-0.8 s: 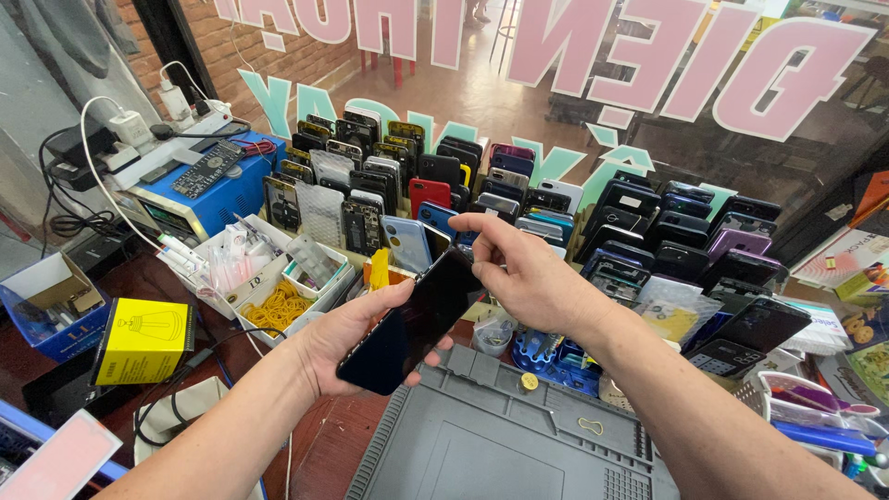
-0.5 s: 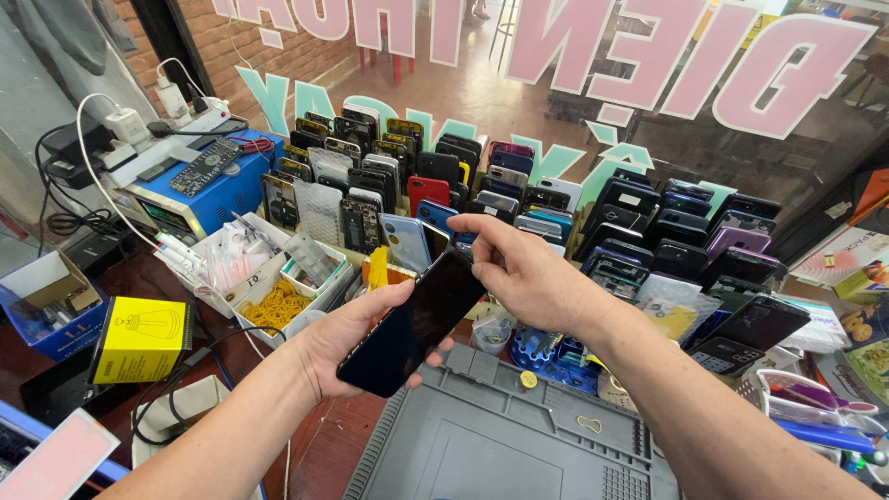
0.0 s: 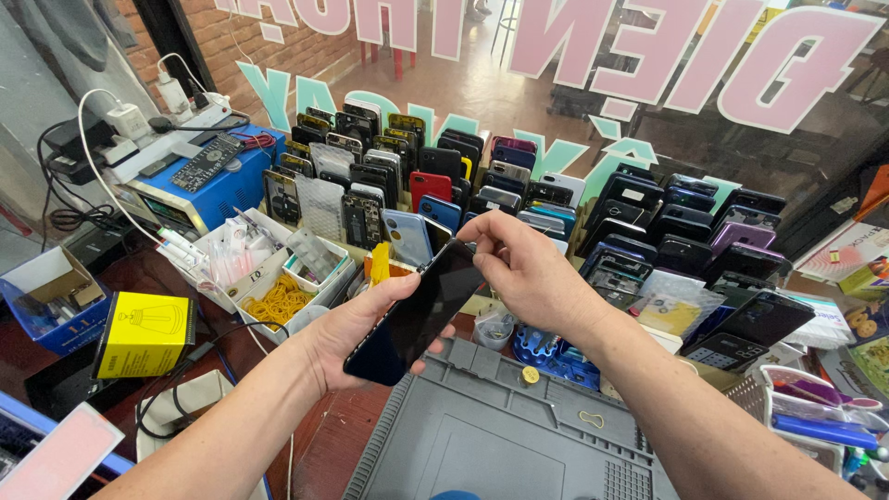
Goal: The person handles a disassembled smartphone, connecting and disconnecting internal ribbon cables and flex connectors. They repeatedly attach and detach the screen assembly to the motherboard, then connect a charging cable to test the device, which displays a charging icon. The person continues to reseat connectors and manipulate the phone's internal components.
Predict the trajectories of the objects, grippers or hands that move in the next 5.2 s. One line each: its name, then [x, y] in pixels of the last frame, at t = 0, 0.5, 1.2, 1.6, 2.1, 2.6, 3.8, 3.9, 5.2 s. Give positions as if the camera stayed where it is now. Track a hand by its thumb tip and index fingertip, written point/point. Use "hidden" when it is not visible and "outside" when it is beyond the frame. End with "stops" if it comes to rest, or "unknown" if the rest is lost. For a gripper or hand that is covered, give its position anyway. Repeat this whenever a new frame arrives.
disassembled phone body: [414, 314] [417, 307] [429, 286] [447, 287] [490, 296] [510, 304] [480, 303] [477, 306] [467, 317]
phone screen with orange flex cable: [417, 312] [422, 306] [434, 285] [450, 286] [493, 295] [513, 305] [483, 301] [480, 304] [470, 315]
left hand: [413, 275]/[447, 300] [416, 268]/[450, 295] [431, 251]/[454, 278] [450, 251]/[463, 286] [502, 261]/[510, 295] [526, 273]/[534, 291] [484, 267]/[508, 297] [484, 270]/[507, 301] [474, 277]/[499, 308]
right hand: [478, 259]/[462, 243] [464, 252]/[464, 229] [456, 235]/[468, 211] [474, 238]/[489, 215] [524, 250]/[543, 229] [543, 260]/[566, 239] [544, 251]/[548, 245] [542, 252]/[547, 249] [536, 265]/[544, 263]

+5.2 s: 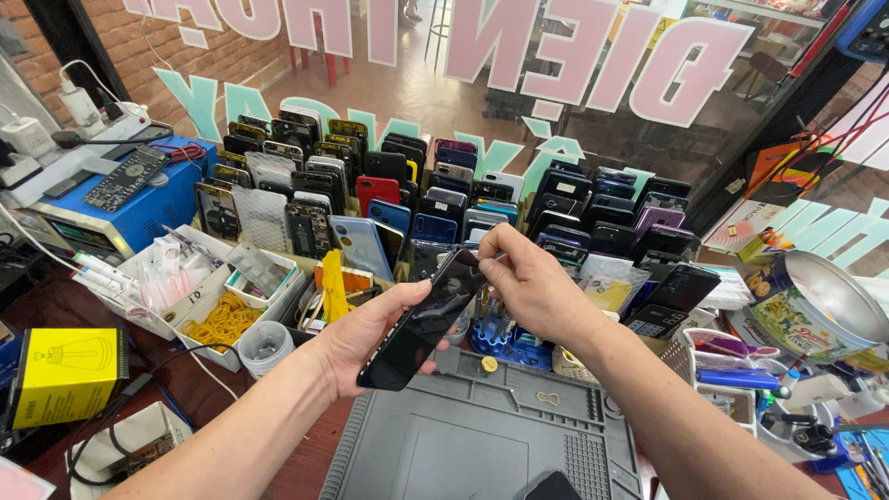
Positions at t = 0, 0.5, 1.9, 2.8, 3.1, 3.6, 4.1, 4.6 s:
disassembled phone body: [420, 321] [437, 299] [476, 315] [476, 309] [466, 300] [452, 286] [392, 288] [426, 301]
phone screen with orange flex cable: [422, 319] [440, 299] [475, 324] [473, 315] [512, 307] [502, 336] [498, 454] [493, 454]
left hand: [423, 282]/[451, 309] [446, 267]/[460, 284] [470, 300]/[470, 282] [469, 289]/[467, 273] [453, 278]/[462, 271] [438, 259]/[453, 252] [383, 250]/[441, 259] [417, 244]/[462, 257]
right hand: [481, 264]/[489, 262] [465, 246]/[478, 233] [499, 260]/[470, 265] [516, 245]/[474, 256] [513, 259]/[485, 256] [509, 297]/[491, 296] [484, 411]/[478, 419] [507, 366]/[507, 363]

